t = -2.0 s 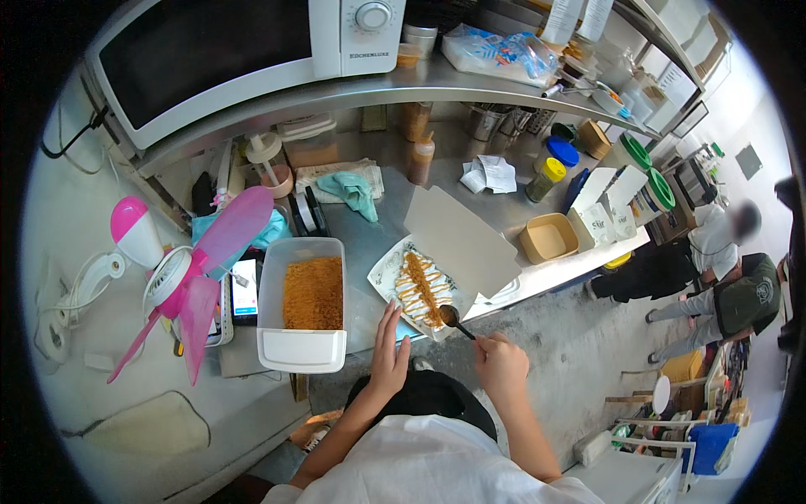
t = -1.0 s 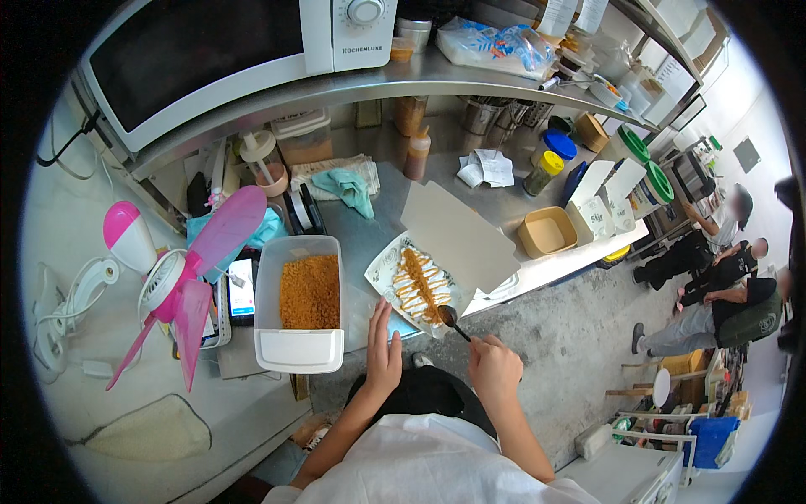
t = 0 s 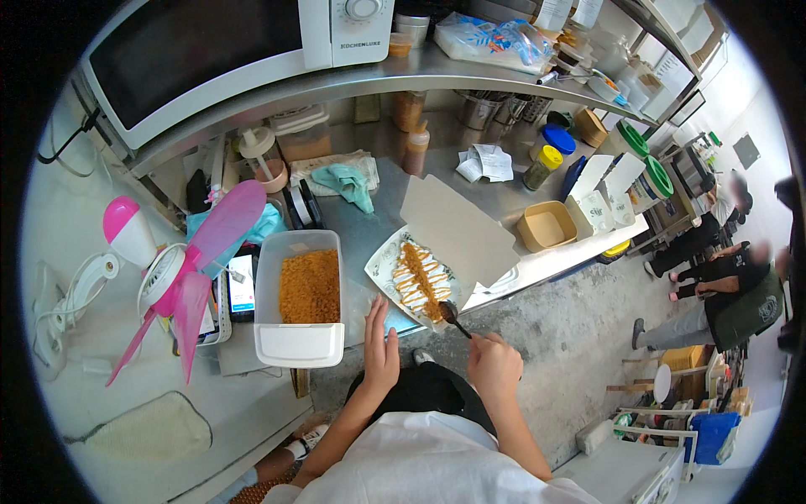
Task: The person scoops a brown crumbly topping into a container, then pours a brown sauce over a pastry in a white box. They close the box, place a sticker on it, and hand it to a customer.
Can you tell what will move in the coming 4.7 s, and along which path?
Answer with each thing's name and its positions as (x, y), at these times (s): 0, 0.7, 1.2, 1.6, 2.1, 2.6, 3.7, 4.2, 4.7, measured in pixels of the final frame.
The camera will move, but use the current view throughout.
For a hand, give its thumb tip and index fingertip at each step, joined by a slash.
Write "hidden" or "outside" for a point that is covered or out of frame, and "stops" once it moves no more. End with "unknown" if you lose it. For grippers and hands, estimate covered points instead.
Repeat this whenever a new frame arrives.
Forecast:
black spoon: (457, 323) (328, 276) (319, 285) (314, 291) (308, 298) (305, 303) (317, 299) (315, 275) (315, 275)
white plastic tub lid: (499, 281) (499, 281) (499, 281) (499, 281) (499, 281) (499, 281) (499, 281) (499, 281) (479, 274)
left hand: (393, 330)/(386, 303) (335, 370)/(344, 365) (313, 371)/(317, 355) (315, 384)/(312, 386) outside outside (279, 375)/(257, 368) (261, 354)/(264, 343) (251, 357)/(253, 345)
right hand: (475, 345)/(474, 345) (361, 276)/(364, 273) (312, 292)/(307, 288) (314, 251)/(320, 255) (312, 276)/(308, 271) (306, 277)/(306, 284) (315, 285)/(303, 280) (416, 323)/(409, 303) (502, 308)/(497, 300)

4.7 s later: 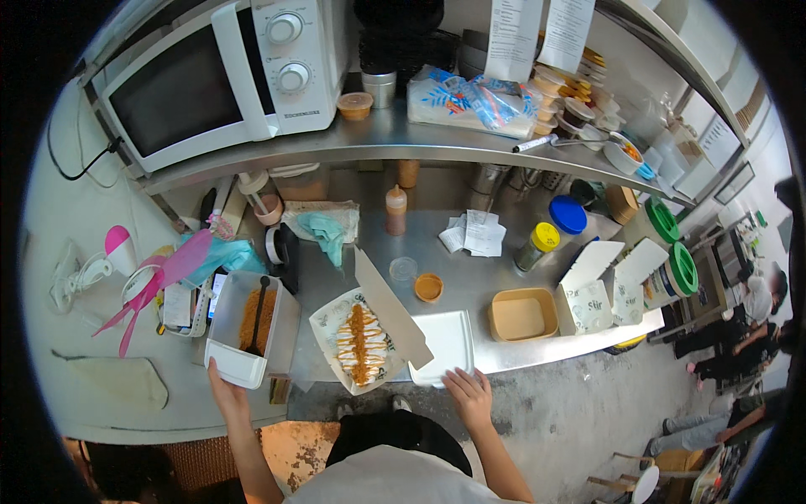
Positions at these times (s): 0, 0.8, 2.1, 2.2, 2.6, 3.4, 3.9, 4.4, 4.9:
white plastic tub lid: (442, 348) (278, 322) (256, 314) (256, 314) (259, 317) (238, 314) stops
white paper box with pastry: (368, 334) (368, 334) (368, 334) (368, 334) (368, 334) (368, 334) (364, 337) (373, 319) (362, 306)
small plastic cup of brown sauce: (428, 287) (428, 287) (428, 287) (428, 287) (428, 287) (428, 287) (426, 290) (477, 283) (470, 315)
left hand: (209, 359)/(218, 350) (233, 361)/(229, 348) (245, 365)/(213, 332) (243, 364)/(213, 332) (239, 364)/(218, 337) (323, 410)/(308, 379) (318, 386)/(316, 372) (341, 372)/(335, 358) (321, 359)/(302, 341)
right hand: (450, 388)/(446, 380) (299, 283)/(298, 269) (248, 272)/(252, 268) (239, 273)/(247, 267) (247, 271)/(253, 269) (484, 308)/(488, 279) (417, 307)/(439, 275) (460, 297)/(498, 270) (450, 328)/(507, 294)

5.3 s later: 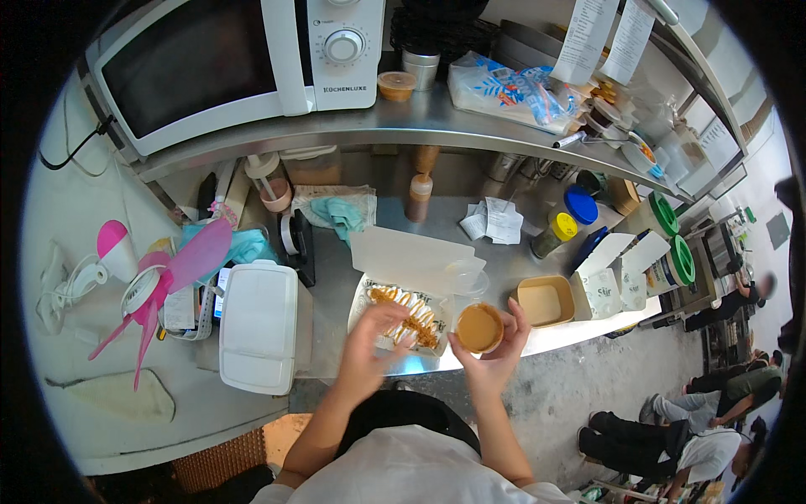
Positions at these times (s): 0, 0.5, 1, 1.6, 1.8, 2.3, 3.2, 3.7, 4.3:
small plastic cup of brown sauce: (479, 328) (449, 338) (442, 342) (433, 364) (432, 360) (435, 329) (410, 321) (410, 312) (397, 309)
left hand: (408, 343)/(399, 314) (454, 368)/(425, 311) (438, 373)/(418, 298) (416, 394)/(415, 292) (415, 388)/(401, 280) (344, 319)/(334, 300) (371, 351)/(355, 332) (356, 346)/(340, 331) (351, 346)/(337, 333)
right hand: (445, 338)/(512, 301) (410, 339)/(487, 308) (423, 373)/(496, 328) (419, 400)/(437, 324) (414, 394)/(441, 323) (417, 351)/(447, 306) (399, 343)/(430, 305) (403, 330)/(432, 307) (397, 327)/(419, 302)

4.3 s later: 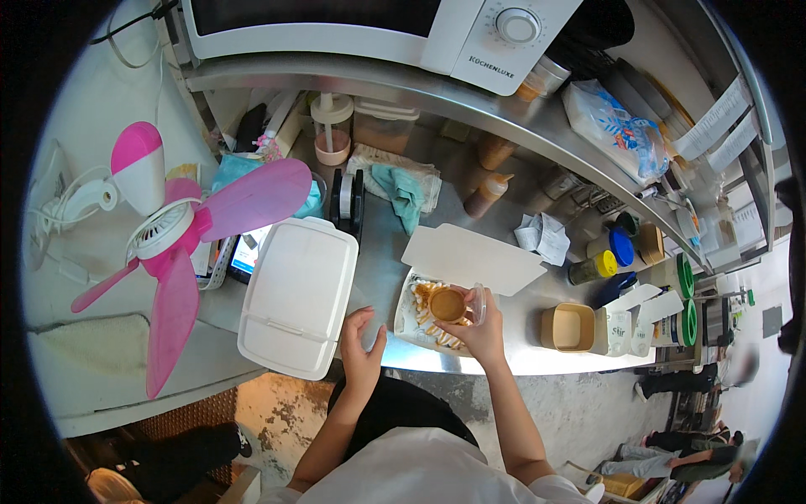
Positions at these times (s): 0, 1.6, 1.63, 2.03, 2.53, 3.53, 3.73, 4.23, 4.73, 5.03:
small plastic cup of brown sauce: (447, 305) (437, 310) (437, 311) (432, 305) (433, 301) (438, 296) (445, 293) (456, 288) (449, 301) (438, 315)
right hand: (437, 321)/(467, 302) (430, 328)/(456, 305) (430, 328)/(455, 302) (428, 323)/(450, 293) (428, 321)/(451, 294) (432, 311)/(454, 285) (438, 307)/(461, 282) (449, 304)/(471, 281) (441, 317)/(464, 294) (432, 332)/(455, 307)

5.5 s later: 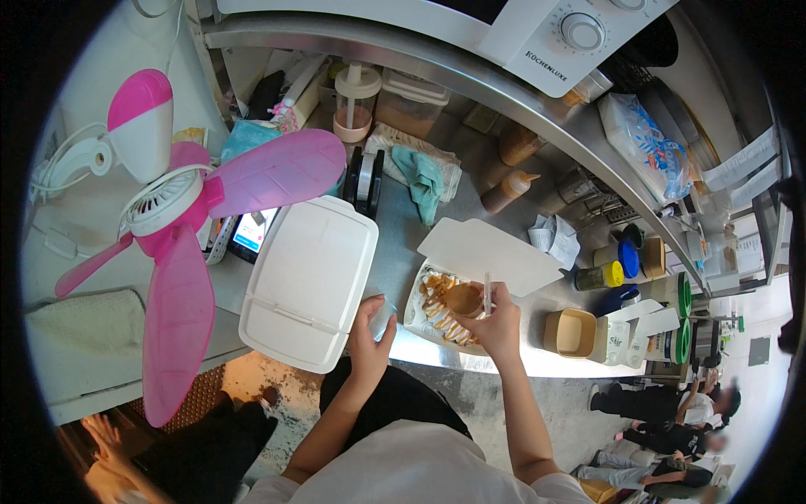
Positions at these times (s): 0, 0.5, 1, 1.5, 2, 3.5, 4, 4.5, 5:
small plastic cup of brown sauce: (463, 300) (486, 287) (483, 297) (455, 320) (464, 320) (471, 333) (481, 333) (511, 308) (494, 330)
left hand: (392, 319)/(381, 301) (395, 314)/(390, 296) (430, 253)/(443, 240) (432, 245)/(444, 237) stops
right hand: (456, 315)/(482, 294) (475, 302)/(502, 284) (474, 311)/(499, 292) (448, 336)/(472, 315) (455, 334)/(483, 313) (463, 346)/(491, 327) (473, 346)/(499, 328) (501, 318)/(528, 305) (484, 341)/(512, 326)

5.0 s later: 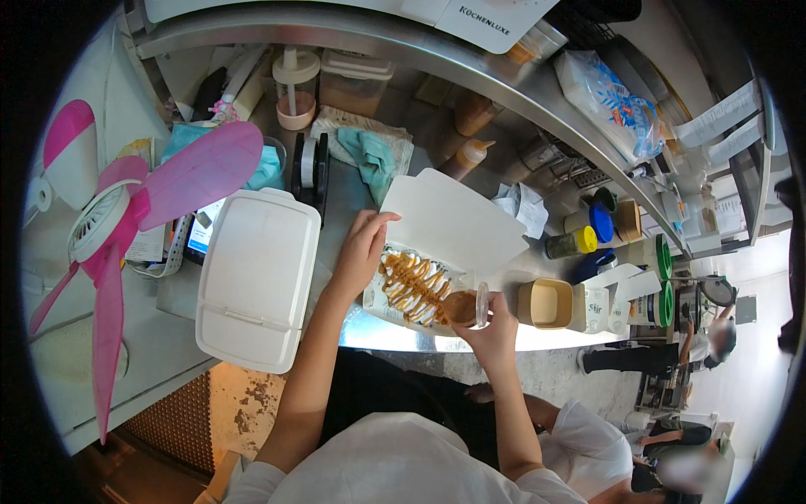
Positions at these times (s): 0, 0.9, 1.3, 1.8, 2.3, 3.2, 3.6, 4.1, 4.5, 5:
small plastic cup of brown sauce: (461, 307) (475, 302) (474, 308) (459, 327) (477, 312) (466, 301) (475, 288) (438, 313) (449, 295) (462, 276)
right hand: (453, 321)/(480, 302) (466, 315)/(494, 300) (465, 320)/(494, 305) (452, 340)/(479, 322) (468, 324)/(496, 310) (460, 315)/(486, 296) (467, 302)/(495, 285) (431, 327)/(460, 302) (444, 309)/(472, 288) (454, 289)/(483, 271)

